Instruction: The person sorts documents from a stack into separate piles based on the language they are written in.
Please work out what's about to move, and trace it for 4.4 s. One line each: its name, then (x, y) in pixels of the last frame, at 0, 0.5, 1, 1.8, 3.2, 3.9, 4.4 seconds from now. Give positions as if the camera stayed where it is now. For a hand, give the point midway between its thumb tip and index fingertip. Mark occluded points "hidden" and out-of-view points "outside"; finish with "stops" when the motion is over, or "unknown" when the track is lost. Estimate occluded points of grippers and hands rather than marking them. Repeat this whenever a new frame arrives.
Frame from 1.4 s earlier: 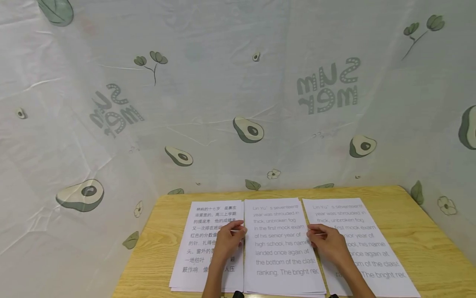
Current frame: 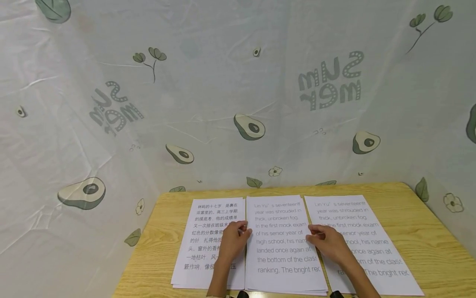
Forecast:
white sheet with English text: (282, 238) (281, 238) (281, 237) (280, 234) (288, 230) (317, 234) (336, 234)
left hand: (254, 227) (256, 224) (259, 226) (253, 223) (257, 220) (284, 223) (302, 222)
right hand: (312, 231) (310, 230) (310, 230) (312, 227) (321, 222) (348, 229) (368, 227)

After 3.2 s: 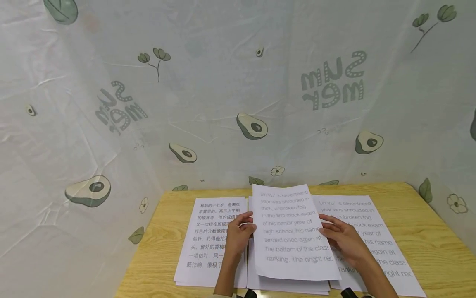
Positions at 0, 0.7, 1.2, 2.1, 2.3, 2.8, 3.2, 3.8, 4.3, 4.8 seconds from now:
white sheet with English text: (290, 229) (319, 233) (338, 234) (357, 237) stops
left hand: (259, 219) (286, 222) (304, 222) (325, 223) (326, 225) (315, 221) (296, 223) (266, 222) (255, 222) (254, 225)
right hand: (323, 222) (350, 229) (371, 227) (393, 233) (394, 236) (388, 232) (348, 230) (319, 229) stops

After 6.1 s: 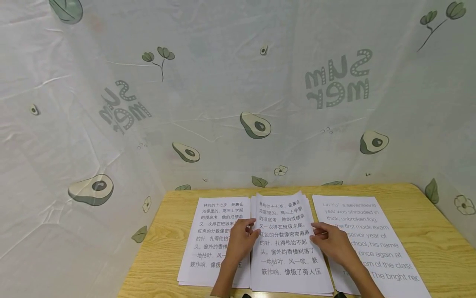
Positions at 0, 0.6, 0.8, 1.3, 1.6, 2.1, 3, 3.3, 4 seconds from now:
white sheet with Chinese text: (286, 238) (285, 237) (285, 236) (283, 232) (282, 230) (280, 230) (252, 233) (241, 235) (223, 236)
left hand: (263, 225) (261, 226) (260, 225) (254, 221) (253, 220) (251, 220) (226, 223) (216, 225) (200, 225)
right hand: (316, 231) (317, 230) (318, 228) (318, 224) (317, 223) (316, 224) (287, 227) (275, 229) (257, 230)

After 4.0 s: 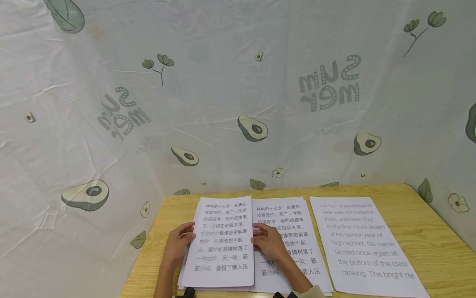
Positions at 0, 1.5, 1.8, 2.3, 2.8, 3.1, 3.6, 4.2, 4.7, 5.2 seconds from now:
left hand: (199, 229) (196, 227) (213, 225) (238, 223) (254, 224) (254, 225) (255, 229) (257, 230) (260, 228) (263, 227)
right hand: (256, 232) (264, 229) (279, 229) (304, 229) (318, 228) (319, 229) (319, 231) (317, 233) (319, 232) (316, 228)

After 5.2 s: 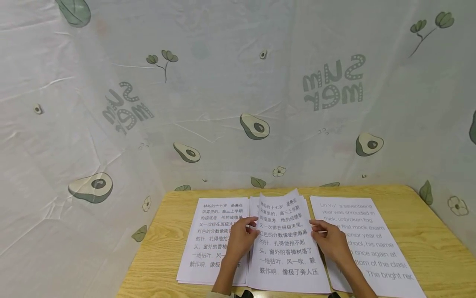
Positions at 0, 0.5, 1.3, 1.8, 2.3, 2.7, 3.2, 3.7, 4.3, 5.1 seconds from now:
white sheet with Chinese text: (284, 238) (282, 232) (276, 227) (258, 228) (243, 230) (233, 232) (223, 233) (220, 234) stops
left hand: (263, 225) (254, 219) (247, 215) (232, 216) (218, 218) (209, 220) (201, 221) (198, 223) (193, 222) (218, 218)
right hand: (315, 227) (317, 220) (312, 219) (295, 221) (278, 223) (267, 224) (258, 226) (253, 227) (256, 229) (293, 225)

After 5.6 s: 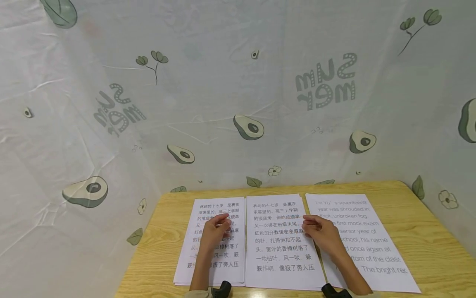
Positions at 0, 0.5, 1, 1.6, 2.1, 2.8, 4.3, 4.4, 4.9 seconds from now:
white sheet with Chinese text: (280, 237) (280, 237) (280, 237) (280, 237) (281, 232) (282, 231) (280, 230) (280, 230) (273, 231)
left hand: (234, 218) (249, 220) (252, 222) (253, 224) (254, 224) (258, 222) (251, 219) (250, 219) (242, 220)

